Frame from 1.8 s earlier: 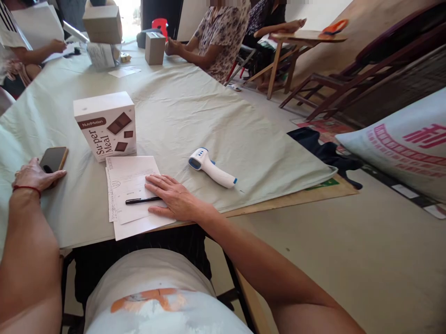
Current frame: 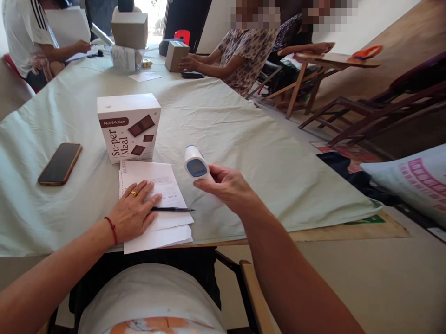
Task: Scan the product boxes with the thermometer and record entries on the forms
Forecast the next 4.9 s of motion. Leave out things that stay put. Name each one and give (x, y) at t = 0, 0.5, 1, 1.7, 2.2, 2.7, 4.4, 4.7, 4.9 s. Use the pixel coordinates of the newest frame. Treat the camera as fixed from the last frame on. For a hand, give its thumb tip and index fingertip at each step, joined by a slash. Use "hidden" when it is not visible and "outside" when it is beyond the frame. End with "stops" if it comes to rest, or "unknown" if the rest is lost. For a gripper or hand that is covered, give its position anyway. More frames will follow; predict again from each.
white and blue infrared thermometer: (199, 168) (159, 148) (159, 157) (155, 162) (153, 163) (154, 163) (163, 161) hidden hidden
white Super Meal product box: (130, 129) (130, 129) (130, 128) (139, 101) (135, 117) (139, 130) (138, 134) stops
black pen: (172, 209) (172, 209) (172, 209) (172, 209) (172, 209) (172, 209) (160, 207) (156, 207) (153, 207)
left hand: (155, 212)/(159, 197) (155, 212)/(157, 198) (125, 155)/(112, 130) (130, 144)/(111, 116) (131, 147)/(124, 135) (134, 151)/(127, 145) (154, 211)/(146, 206) stops
right hand: (190, 181)/(192, 175) (151, 156)/(152, 164) (144, 163)/(150, 166) (143, 168)/(146, 169) (142, 167)/(147, 171) (144, 163)/(149, 170) (153, 165)/(153, 168) (150, 214)/(155, 218) (159, 231)/(160, 232)

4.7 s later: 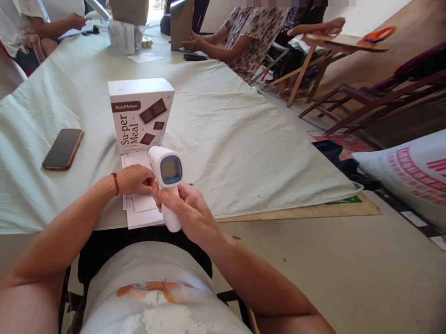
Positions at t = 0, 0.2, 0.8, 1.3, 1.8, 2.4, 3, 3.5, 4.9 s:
white and blue infrared thermometer: (167, 182) (174, 189) (212, 162) (220, 169) stops
black pen: (157, 187) (154, 187) (172, 185) (183, 159) (146, 139) (157, 149) (152, 152) stops
left hand: (152, 190)/(147, 189) (153, 191)/(146, 188) (154, 192)/(147, 190) (155, 202)/(152, 177) (159, 227)/(166, 179) (163, 228)/(170, 182) stops
right hand: (155, 189)/(158, 196) (163, 204)/(163, 207) (205, 170)/(206, 162) (202, 156)/(201, 160) (135, 157)/(131, 153) (138, 154)/(141, 155) (137, 158)/(139, 158) stops

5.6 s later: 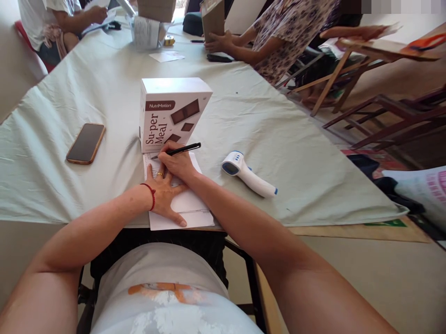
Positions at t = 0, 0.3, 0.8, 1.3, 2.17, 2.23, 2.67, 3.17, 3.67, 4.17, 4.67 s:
white and blue infrared thermometer: (248, 175) (248, 175) (248, 175) (248, 175) (248, 175) (248, 175) (248, 175) (248, 175) (248, 175) (248, 175) (267, 161)
white Super Meal product box: (174, 114) (174, 114) (174, 114) (174, 114) (174, 114) (174, 114) (174, 114) (189, 114) (207, 113) (215, 138) (214, 139)
black pen: (178, 150) (181, 150) (181, 149) (179, 150) (204, 156) (205, 161) (212, 192) (216, 203) (215, 201) (231, 203) (231, 203)
left hand: (181, 228)/(189, 183) (182, 229)/(189, 183) (182, 228)/(189, 183) (184, 229)/(189, 183) (184, 229)/(189, 183) (184, 229)/(188, 183) (178, 213)/(177, 182) unknown
right hand: (161, 156)/(163, 157) (163, 154)/(164, 156) (164, 154)/(165, 156) (162, 155)/(165, 156) (215, 155)/(207, 154) (218, 162)/(211, 162) (219, 187)/(209, 188) (199, 202)/(194, 195) (200, 200)/(194, 193) (229, 188)/(223, 186) (253, 171)/(251, 170)

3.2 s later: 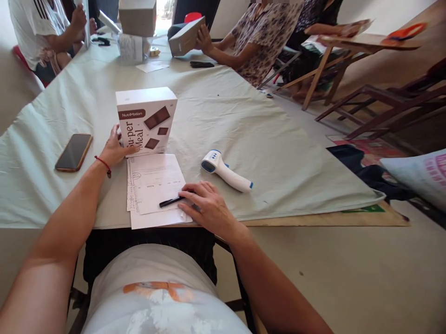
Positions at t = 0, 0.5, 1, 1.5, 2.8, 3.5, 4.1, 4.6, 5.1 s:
white and blue infrared thermometer: (226, 173) (226, 173) (226, 173) (236, 160) (196, 185) (198, 207) (233, 169) (235, 176) (235, 176)
white Super Meal product box: (155, 123) (169, 122) (183, 143) stops
black pen: (174, 199) (174, 198) (182, 198) (182, 198) (182, 198) (182, 198) (182, 198) (191, 197) (223, 220)
right hand: (179, 202)/(176, 195) (180, 199)/(175, 194) (204, 187)/(200, 186) (224, 169)/(225, 168) (189, 188)/(187, 191) (188, 228)/(188, 210) (226, 174)/(234, 169) (207, 195)/(204, 200) (197, 203)/(190, 195)

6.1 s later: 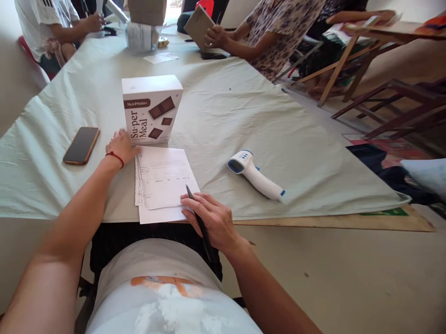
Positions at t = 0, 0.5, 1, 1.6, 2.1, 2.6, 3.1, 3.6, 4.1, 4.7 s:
black pen: (200, 223) (203, 173) (145, 135) (160, 150) stops
left hand: (145, 154)/(135, 141) (164, 212)/(163, 179) (166, 213)/(168, 186) (160, 193)/(149, 171) stops
right hand: (185, 207)/(179, 205) (174, 169)/(166, 166) (132, 145)/(132, 143) (150, 155)/(151, 156) stops

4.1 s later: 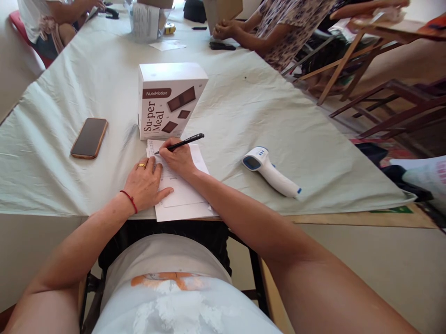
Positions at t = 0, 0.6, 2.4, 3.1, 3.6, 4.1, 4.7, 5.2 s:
white and blue infrared thermometer: (270, 173) (270, 173) (270, 173) (270, 173) (259, 160) (224, 163) (211, 165) (212, 165)
white Super Meal product box: (171, 101) (171, 101) hidden (216, 119) (213, 119) (212, 119) stops
black pen: (180, 144) (181, 143) (211, 165) stops
right hand: (163, 149)/(163, 151) (163, 149)/(164, 151) (183, 190)/(185, 172) (185, 189)/(185, 173) (245, 165)/(260, 166) (223, 165)/(211, 175) (205, 168)/(202, 175) (206, 169)/(202, 176)

